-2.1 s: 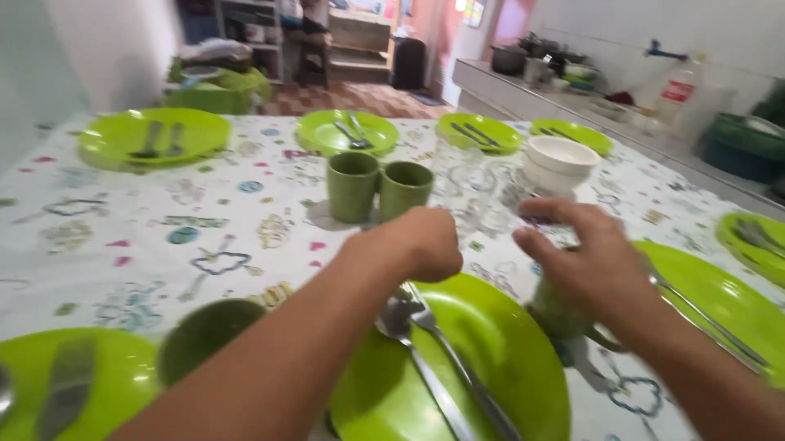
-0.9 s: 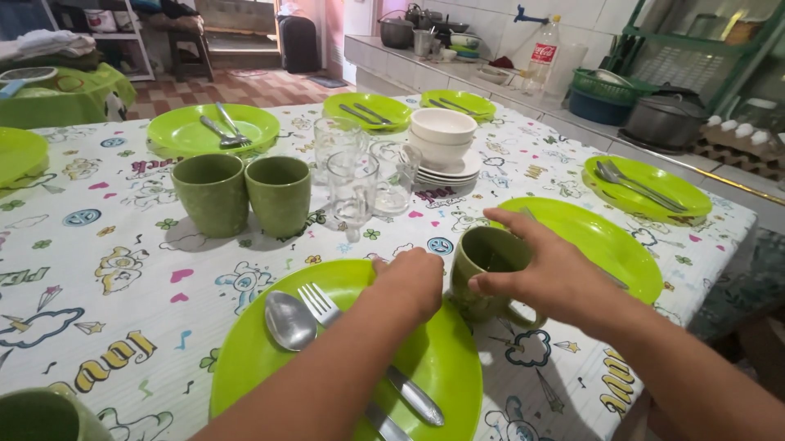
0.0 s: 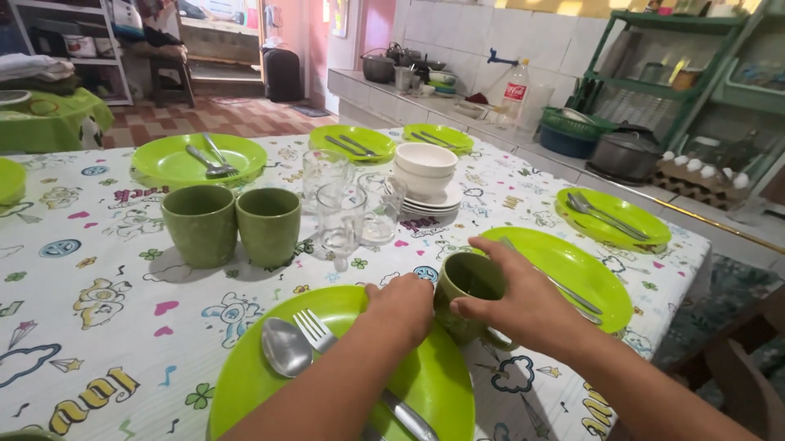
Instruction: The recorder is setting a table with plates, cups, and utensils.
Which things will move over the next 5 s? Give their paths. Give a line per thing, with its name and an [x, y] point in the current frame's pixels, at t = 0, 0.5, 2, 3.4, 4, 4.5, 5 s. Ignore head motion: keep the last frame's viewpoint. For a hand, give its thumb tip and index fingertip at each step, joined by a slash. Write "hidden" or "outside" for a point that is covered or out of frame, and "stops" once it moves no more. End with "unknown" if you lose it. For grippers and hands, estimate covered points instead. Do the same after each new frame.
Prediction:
green mug: [269, 227] [269, 227] [384, 110] [601, 221] [590, 229] stops
lime green plate with spoon and fork: [343, 380] [356, 346] stops
left hand: [419, 316]/[424, 303] [398, 265]/[388, 251] [404, 186]/[346, 76] [592, 264]/[561, 271] [592, 274]/[568, 281] [578, 257]/[552, 254] [551, 206]/[532, 192]
right hand: [454, 305]/[469, 238] [365, 241]/[380, 201] [389, 135]/[400, 140] [592, 219]/[624, 209] [575, 235]/[622, 217] [583, 213]/[590, 196] [546, 163]/[535, 164]

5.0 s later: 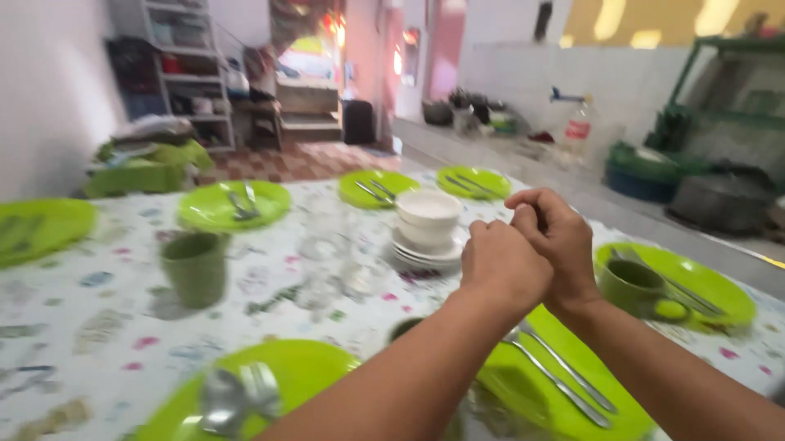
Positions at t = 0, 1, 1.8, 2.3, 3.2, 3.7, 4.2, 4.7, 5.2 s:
green mug: [195, 269] [195, 269] [195, 269] [195, 269] [195, 269] [202, 263] [113, 201] [104, 196] [104, 191]
left hand: [531, 256]/[515, 238] [82, 335]/[119, 316] outside outside outside/[7, 256] [40, 243]/[76, 238] [133, 182]/[159, 178] [119, 189]/[143, 188] [71, 193]/[87, 183]
right hand: [519, 205]/[509, 206] [90, 276]/[95, 280] outside outside [17, 259]/[49, 253] [209, 257]/[247, 273] [113, 211]/[131, 220] [98, 202]/[114, 208] [140, 263]/[169, 277]

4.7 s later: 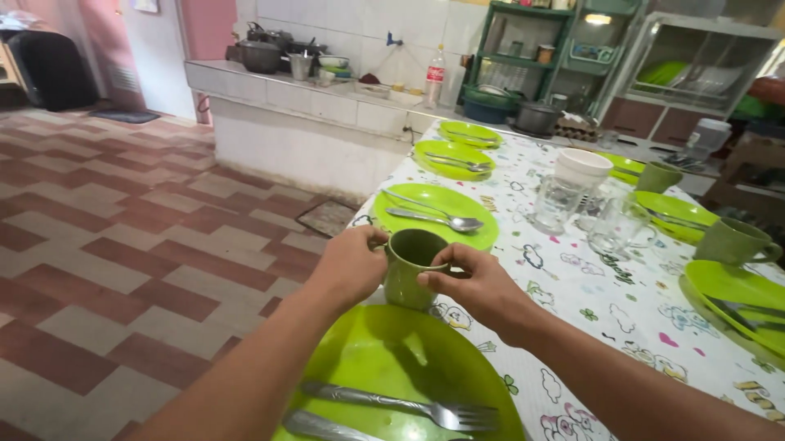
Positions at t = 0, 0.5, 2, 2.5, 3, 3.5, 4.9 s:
left hand: [382, 253]/[384, 240] [440, 279]/[443, 254] [631, 417]/[606, 363] [638, 434]/[616, 382] outside/[632, 419] outside outside
right hand: [423, 279]/[431, 277] [470, 323]/[485, 318] [601, 355]/[606, 331] outside/[699, 412] outside outside outside

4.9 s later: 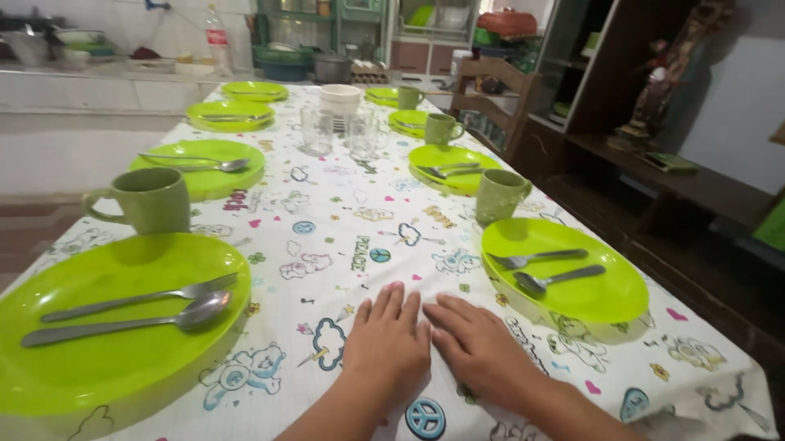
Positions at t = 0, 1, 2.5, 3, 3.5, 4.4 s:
left hand: [420, 324]/[409, 290] [362, 352]/[343, 311] [407, 306]/[404, 271] [431, 245]/[435, 232] [374, 228]/[367, 213] [309, 218]/[276, 215]
right hand: [438, 332]/[431, 305] [367, 322]/[356, 298] [416, 240]/[411, 232] [399, 278]/[391, 238] [417, 210]/[422, 203] [310, 228]/[299, 210]

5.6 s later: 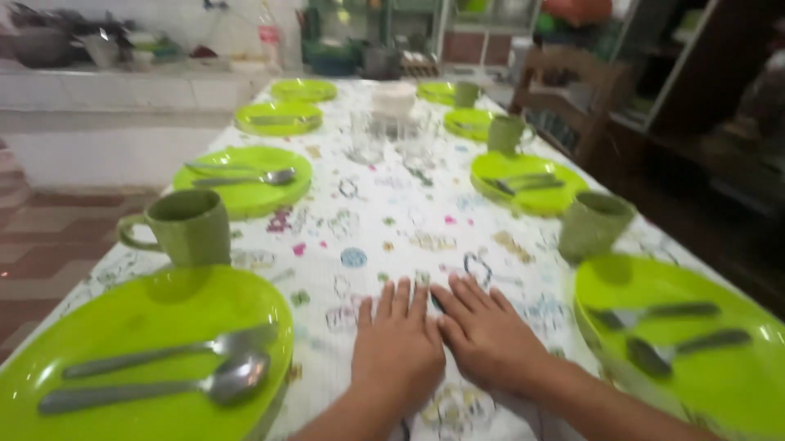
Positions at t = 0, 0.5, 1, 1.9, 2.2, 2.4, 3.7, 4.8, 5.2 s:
left hand: [430, 326]/[419, 292] [421, 376]/[413, 333] outside/[352, 410] outside outside outside [88, 139]/[122, 152] [293, 108]/[316, 102] [314, 104]/[332, 100]
right hand: [447, 328]/[440, 290] [445, 384]/[435, 334] outside/[390, 398] outside outside outside [90, 172]/[114, 153] [371, 132]/[405, 120] [360, 131]/[374, 143]

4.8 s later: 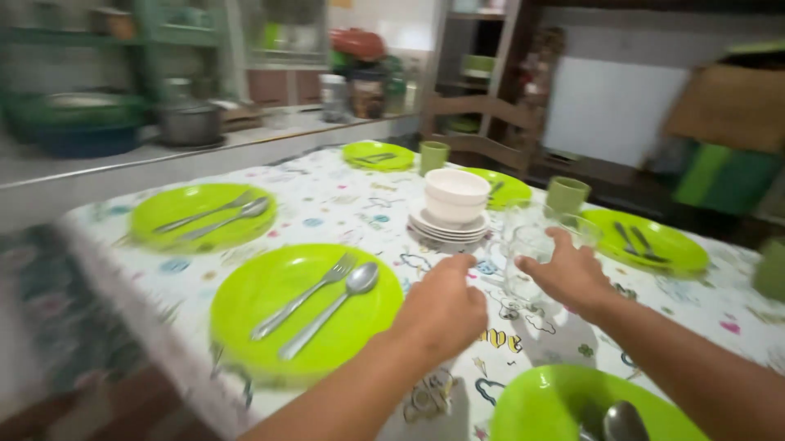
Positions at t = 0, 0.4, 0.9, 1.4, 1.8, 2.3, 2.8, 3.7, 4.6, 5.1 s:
clear glass mug: [527, 263] [526, 268] [445, 319] [448, 329] [440, 322] [437, 325] [446, 320] stops
clear glass mug: [577, 239] [577, 239] [577, 239] [577, 239] [573, 245] [569, 251] [524, 171] [291, 161] [250, 224] [246, 234]
left hand: [477, 291]/[471, 258] [459, 262]/[457, 240] [447, 274]/[447, 268] [480, 259]/[472, 258] [519, 291]/[490, 294] [516, 289]/[484, 297] [495, 243]/[481, 232] [310, 201]/[261, 167] [161, 223]/[136, 226] [258, 162]/[239, 124]
right hand: [516, 262]/[553, 230] [527, 271]/[547, 278] [474, 326]/[483, 317] [511, 255]/[491, 249] [523, 239]/[541, 213] [561, 251]/[583, 279] [524, 173]/[542, 184] [279, 165]/[318, 146] [274, 221]/[237, 201] [320, 205]/[303, 160]

